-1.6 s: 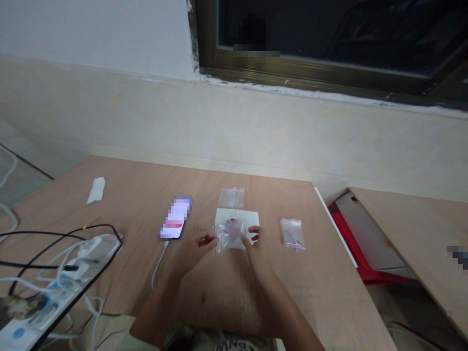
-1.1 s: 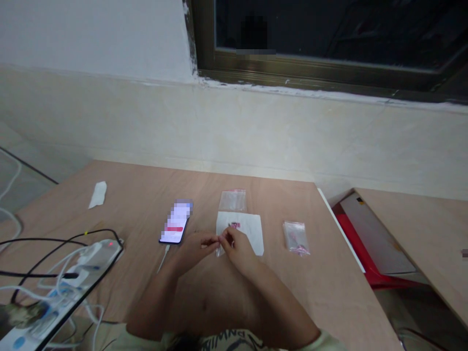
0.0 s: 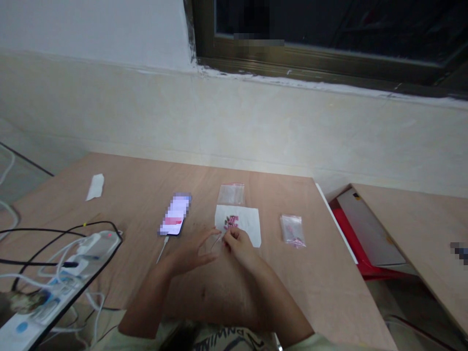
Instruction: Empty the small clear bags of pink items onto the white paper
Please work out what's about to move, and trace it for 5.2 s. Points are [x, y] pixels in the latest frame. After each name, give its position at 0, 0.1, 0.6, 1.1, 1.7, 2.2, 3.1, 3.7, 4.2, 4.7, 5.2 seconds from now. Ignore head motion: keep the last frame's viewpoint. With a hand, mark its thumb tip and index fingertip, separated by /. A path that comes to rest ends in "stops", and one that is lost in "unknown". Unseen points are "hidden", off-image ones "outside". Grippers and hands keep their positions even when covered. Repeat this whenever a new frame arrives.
small clear zip bag: [213, 244] [213, 241] [207, 226] [210, 226] [209, 225] [209, 224] [211, 231] [212, 225] [213, 228] [212, 228] [216, 223]
left hand: [212, 251]/[220, 233] [215, 252]/[218, 229] [212, 232]/[212, 217] [214, 231]/[214, 217] [213, 232]/[212, 219] [213, 230]/[212, 216] [214, 240]/[214, 225] [217, 232]/[215, 217] [217, 235]/[216, 221] [216, 233]/[215, 220] [218, 229]/[217, 215]
right hand: [224, 236]/[225, 243] [223, 229]/[224, 237] [233, 216]/[232, 216] [224, 217]/[224, 216] [227, 217]/[229, 216] [236, 218]/[235, 218] [237, 221]/[238, 221] [239, 220]/[238, 220] [233, 217]/[233, 216] [233, 218]/[233, 218] [227, 216]/[225, 216]

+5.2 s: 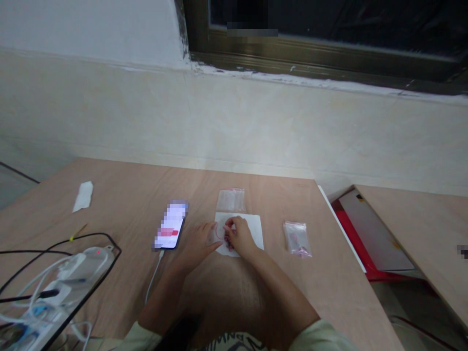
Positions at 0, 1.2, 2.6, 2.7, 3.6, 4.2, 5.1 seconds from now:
small clear zip bag: [216, 234] [215, 235] [217, 240] stops
left hand: [219, 241]/[217, 226] [217, 243]/[216, 227] [220, 248]/[217, 232] [221, 248]/[218, 232] [219, 249]/[217, 231] stops
right hand: [228, 226]/[226, 225] [231, 229]/[231, 228] [233, 231]/[233, 232] [228, 234]/[228, 234] [241, 237]/[241, 236] [241, 237]/[241, 236] [244, 234]/[242, 234]

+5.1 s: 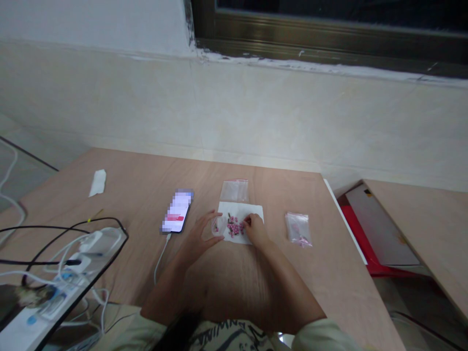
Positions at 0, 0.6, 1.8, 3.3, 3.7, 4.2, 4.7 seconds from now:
small clear zip bag: [217, 225] [221, 224] [231, 229] [297, 226] stops
small clear zip bag: hidden hidden hidden [234, 189] [234, 189] [234, 188] [230, 221]
left hand: [220, 236]/[219, 215] [227, 227]/[223, 214] [226, 224]/[227, 229] [212, 222]/[215, 226] [208, 227]/[210, 232] [207, 225]/[209, 229] [219, 219]/[221, 219]
right hand: [246, 222]/[244, 222] [226, 223]/[225, 221] [233, 224]/[232, 226] [304, 226]/[308, 226] [242, 204]/[238, 195] [237, 192]/[232, 191] [245, 217]/[241, 220]

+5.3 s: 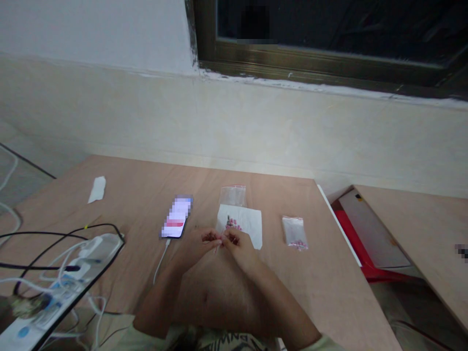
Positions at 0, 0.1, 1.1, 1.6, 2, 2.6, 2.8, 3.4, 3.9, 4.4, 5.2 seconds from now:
small clear zip bag: [222, 246] [221, 243] [216, 241] [219, 230] [221, 230] [221, 233] [219, 231] [219, 232] [220, 233] [222, 226] [218, 233]
left hand: [220, 240]/[221, 244] [218, 237]/[220, 243] [222, 252]/[223, 233] [222, 239]/[222, 223] [224, 239]/[223, 223] [223, 242]/[222, 226] [222, 240]/[221, 224] [219, 240]/[218, 225] [221, 241]/[220, 227] [223, 235]/[223, 221] [219, 242]/[218, 227]
right hand: [221, 235]/[222, 243] [223, 236]/[224, 244] [236, 232]/[236, 237] [241, 227]/[239, 228] [238, 230]/[238, 226] [240, 231]/[238, 229] [242, 232]/[238, 234] [239, 229]/[238, 229] [239, 228]/[238, 231] [242, 223]/[238, 223] [238, 232]/[237, 231]

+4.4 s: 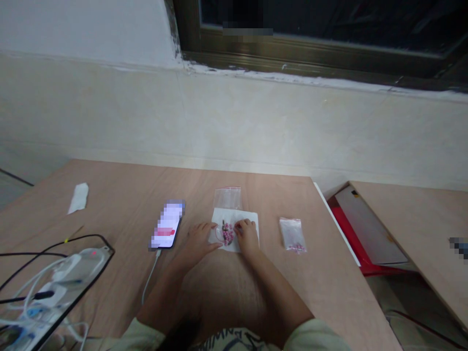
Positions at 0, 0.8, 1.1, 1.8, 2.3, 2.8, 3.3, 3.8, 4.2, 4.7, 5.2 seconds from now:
small clear zip bag: [216, 234] [212, 242] [214, 239] [214, 240] [217, 241] [224, 239] [223, 245] [228, 243] [227, 240] [290, 230] [291, 233]
left hand: [218, 244]/[218, 228] [214, 251]/[212, 235] [215, 247]/[214, 232] [215, 249]/[213, 233] [218, 245]/[216, 229] [215, 231]/[218, 234] [216, 242]/[218, 243] [219, 237]/[221, 239] [223, 238]/[224, 240] [209, 241]/[212, 244] [207, 247]/[209, 252]
right hand: [238, 228]/[234, 228] [234, 238]/[233, 237] [234, 238]/[233, 237] [235, 246]/[228, 246] [218, 243]/[217, 240] [233, 233]/[234, 234] [228, 239]/[228, 241] [234, 235]/[237, 240] [232, 235]/[231, 239] [291, 232]/[288, 237] unknown

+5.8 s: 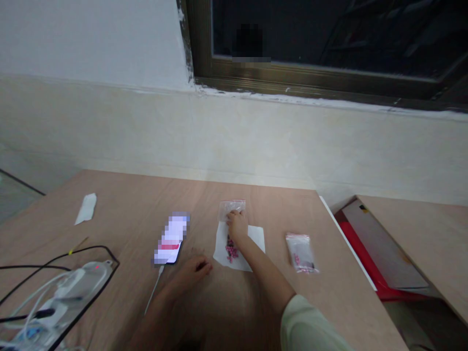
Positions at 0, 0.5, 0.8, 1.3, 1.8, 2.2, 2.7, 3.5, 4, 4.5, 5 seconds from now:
small clear zip bag: [233, 212] [234, 218] [230, 262] [220, 276] [216, 274] [218, 281] [216, 267] [207, 262] [217, 250] [210, 255] [220, 242]
right hand: [229, 221]/[224, 218] [244, 223]/[239, 228] [245, 253]/[243, 257] [218, 276]/[218, 283] [218, 265]/[219, 275] [218, 265]/[221, 279] [218, 272]/[220, 279] [236, 242]/[238, 243] [226, 241]/[226, 242] [236, 240]/[234, 240] [231, 242]/[230, 250]

